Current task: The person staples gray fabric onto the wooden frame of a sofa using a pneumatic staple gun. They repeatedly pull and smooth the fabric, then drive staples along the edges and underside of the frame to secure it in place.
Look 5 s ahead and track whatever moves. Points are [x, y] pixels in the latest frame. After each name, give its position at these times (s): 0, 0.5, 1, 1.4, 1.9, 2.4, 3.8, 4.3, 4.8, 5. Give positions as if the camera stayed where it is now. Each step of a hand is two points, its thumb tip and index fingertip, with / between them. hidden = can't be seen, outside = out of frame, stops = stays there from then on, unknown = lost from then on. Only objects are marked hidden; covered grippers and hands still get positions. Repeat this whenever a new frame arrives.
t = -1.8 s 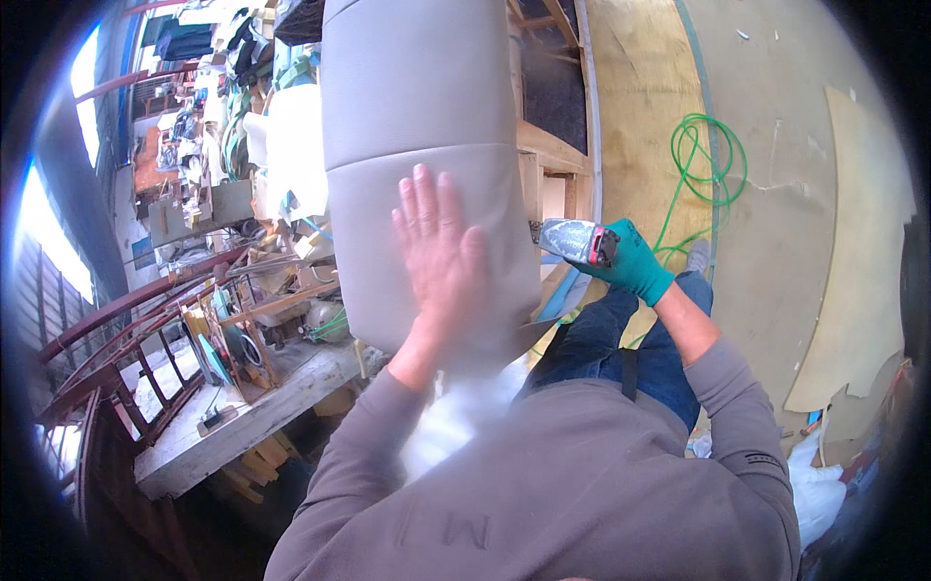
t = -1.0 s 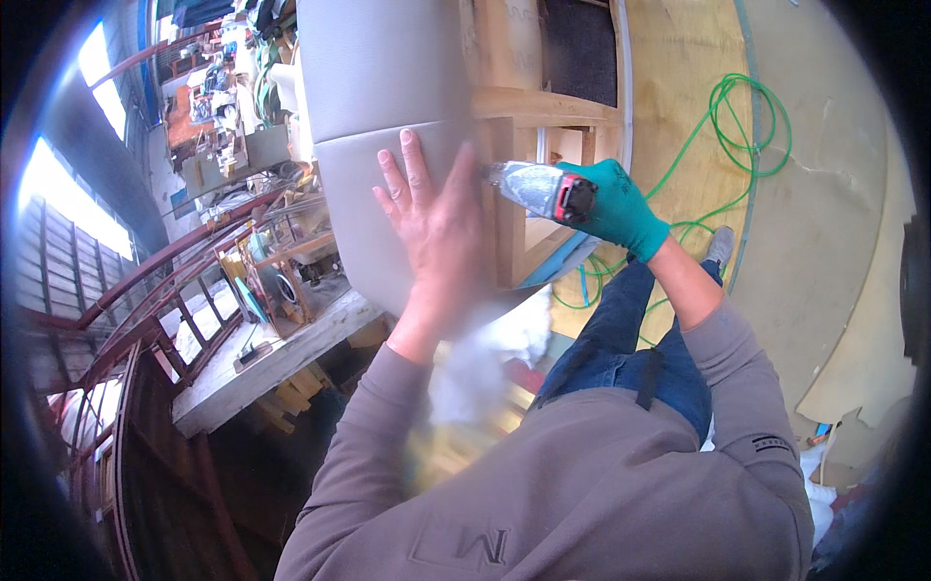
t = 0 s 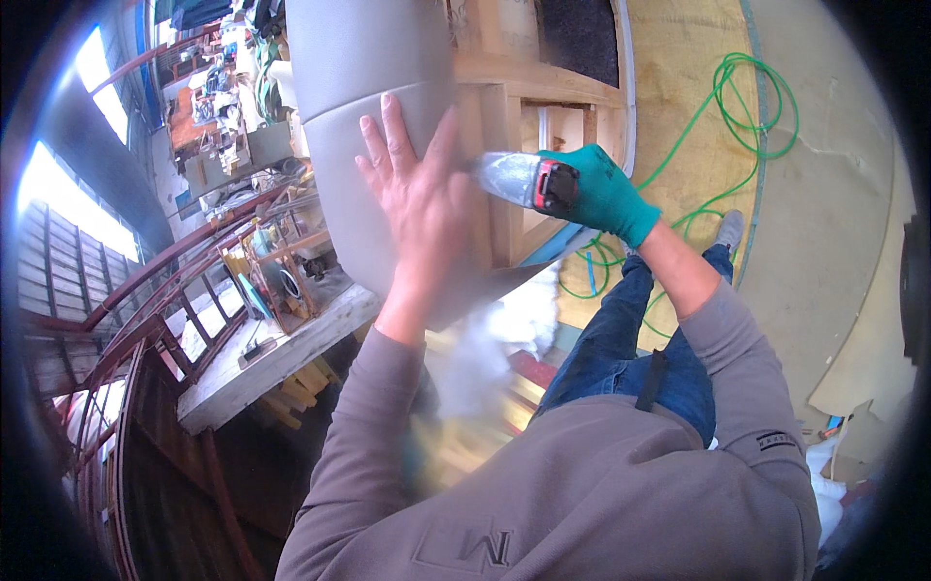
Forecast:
pneumatic staple gun with green hose: [527, 180] [592, 201] [605, 218] [793, 308] [774, 341] [765, 331] [540, 212] [522, 193] [548, 227] [605, 235]
left hand: [448, 175]/[456, 116] [450, 238]/[442, 191] [463, 236]/[462, 199] [402, 229]/[381, 196] [503, 229]/[485, 179] [544, 231]/[545, 194] [462, 231]/[466, 200] [465, 237]/[467, 207] [467, 243]/[466, 203] [476, 241]/[469, 201]
right hand: [526, 194]/[530, 181] [576, 230]/[590, 207] [598, 245]/[608, 220] [780, 319]/[787, 321] [768, 335]/[771, 340] [753, 332]/[756, 333] [529, 246]/[544, 223] [523, 212]/[530, 199] [550, 249]/[553, 237] [599, 265]/[608, 237]

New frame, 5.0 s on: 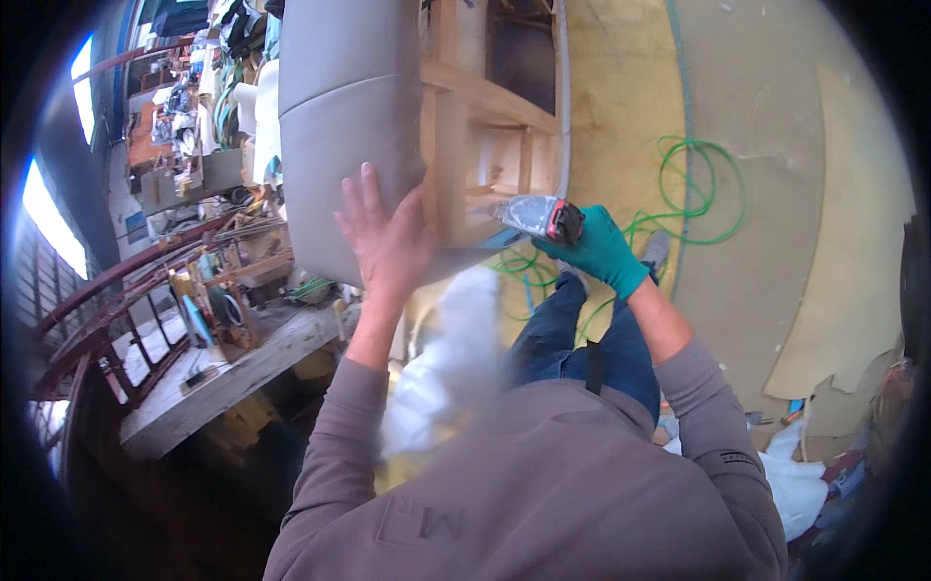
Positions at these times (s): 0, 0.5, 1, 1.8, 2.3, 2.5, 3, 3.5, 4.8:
pneumatic staple gun with green hose: [540, 219] [564, 275] [619, 352] [544, 436] [572, 439] [579, 439] [566, 459] [565, 470] [664, 396]
left hand: [424, 228]/[420, 189] [547, 342]/[568, 341] [602, 440]/[629, 425] outside outside outside outside outside [624, 532]/[624, 502]
right hand: [536, 244]/[543, 222] [563, 277]/[554, 281] [632, 361]/[626, 361] [505, 428]/[522, 443] [538, 438]/[535, 440] [545, 439]/[535, 439] [561, 456]/[568, 460] [571, 486]/[562, 466] [675, 394]/[646, 395]

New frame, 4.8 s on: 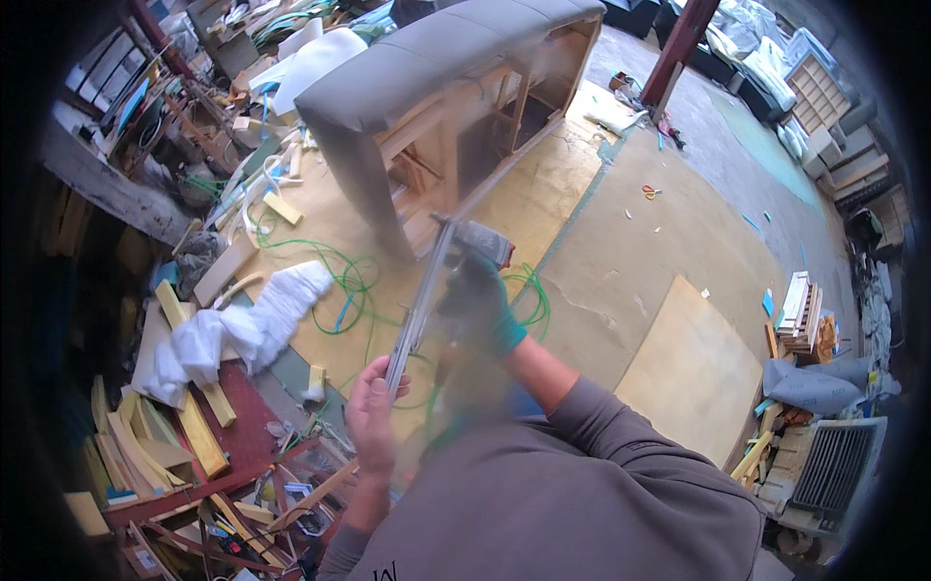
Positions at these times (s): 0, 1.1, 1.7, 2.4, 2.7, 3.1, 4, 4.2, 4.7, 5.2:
pneumatic staple gun with green hose: [458, 261] [689, 417] [629, 393] [648, 309] [698, 253] [712, 230] [718, 212] [716, 209] [710, 219] [724, 227]
gray upholstered sofa with wooden frame: [458, 109] [458, 109] [458, 109] [493, 80] [488, 86] [486, 82] [495, 75] [495, 74] [501, 73] [520, 74]
left hand: [382, 379]/[390, 357] [434, 356]/[423, 360] [470, 208]/[462, 213] [473, 44]/[473, 67] [459, 44]/[454, 70] [458, 46]/[440, 61] [467, 47]/[445, 62] [467, 46]/[445, 63] [471, 44]/[451, 60] [516, 67]/[491, 83]
right hand: [468, 255]/[445, 260] [680, 419]/[683, 421] [617, 392]/[616, 394] [639, 312]/[636, 315] [691, 251]/[690, 254] [706, 228]/[705, 233] [712, 212]/[713, 218] [712, 209]/[712, 216] [704, 223]/[706, 230] [702, 199]/[702, 206]

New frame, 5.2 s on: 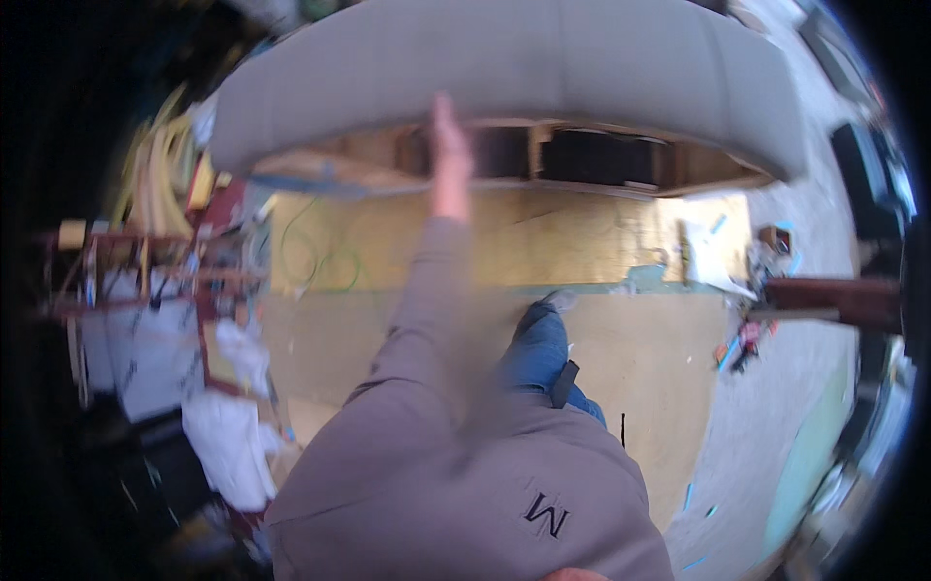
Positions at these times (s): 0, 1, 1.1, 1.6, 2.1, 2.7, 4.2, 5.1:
pneumatic staple gun with green hose: [565, 492] [527, 535] [490, 531] [411, 549] [386, 532] [417, 460] [271, 482] [269, 408]
gray upholstered sofa with wooden frame: [524, 102] [483, 123] [476, 130] [486, 106] [490, 106] [466, 293] stops
left hand: [440, 95]/[437, 95] [367, 228]/[402, 217] [275, 232]/[305, 205] [266, 173]/[288, 162] [265, 182]/[288, 170] [288, 271]/[299, 278] [285, 359]/[292, 354] [239, 272]/[240, 272]
right hand: [595, 450]/[593, 451] [507, 494]/[508, 494] [480, 492]/[482, 492] [420, 515]/[423, 516] [403, 514]/[405, 515] [425, 463]/[427, 461] [274, 479]/[272, 479] [272, 407]/[276, 408]

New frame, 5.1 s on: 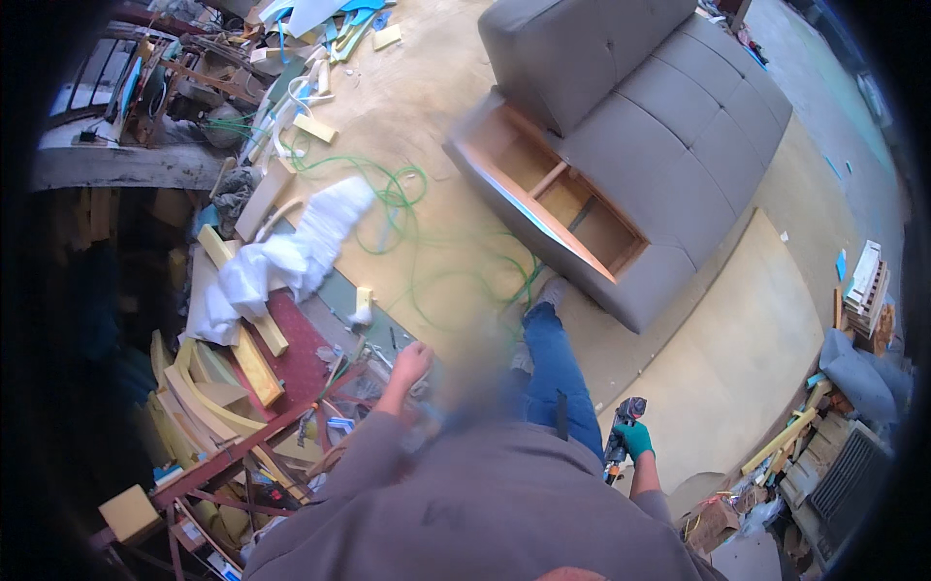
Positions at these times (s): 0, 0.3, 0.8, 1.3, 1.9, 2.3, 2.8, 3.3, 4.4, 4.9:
pneumatic staple gun with green hose: [626, 426] [629, 367] [613, 315] [555, 387] [517, 215] [581, 199] [597, 195] [569, 170] stops
left hand: [427, 350]/[425, 354] [390, 311]/[393, 319] [351, 260]/[354, 266] [391, 142]/[390, 149] [404, 115]/[403, 122] [463, 133]/[462, 139] [512, 139]/[514, 146] [524, 139]/[524, 145] [509, 101]/[512, 100] [509, 100]/[512, 99]
right hand: [616, 430]/[616, 429] [620, 373]/[620, 370] [601, 318]/[603, 318] [539, 382]/[548, 390] [500, 209]/[514, 215] [560, 201]/[584, 207] [592, 188]/[606, 203] [503, 106]/[514, 113] [506, 102]/[518, 107] [511, 102]/[521, 109]

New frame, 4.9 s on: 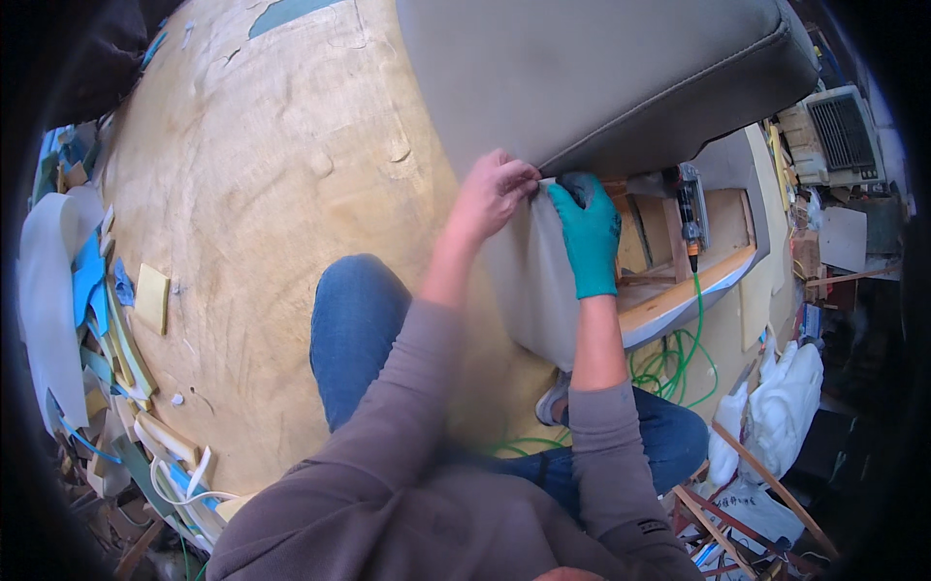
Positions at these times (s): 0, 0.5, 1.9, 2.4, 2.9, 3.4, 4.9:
left hand: [533, 182]/[534, 176] [462, 179]/[465, 180] [538, 187]/[514, 184] [464, 231]/[459, 239] [477, 231]/[477, 239] [478, 226]/[478, 229] [463, 216]/[482, 219]
right hand: [553, 183]/[563, 179] [554, 180]/[560, 181] [563, 190]/[555, 189] [551, 193]/[546, 191] [559, 189]/[555, 190] [555, 190]/[553, 189] [589, 247]/[579, 261]

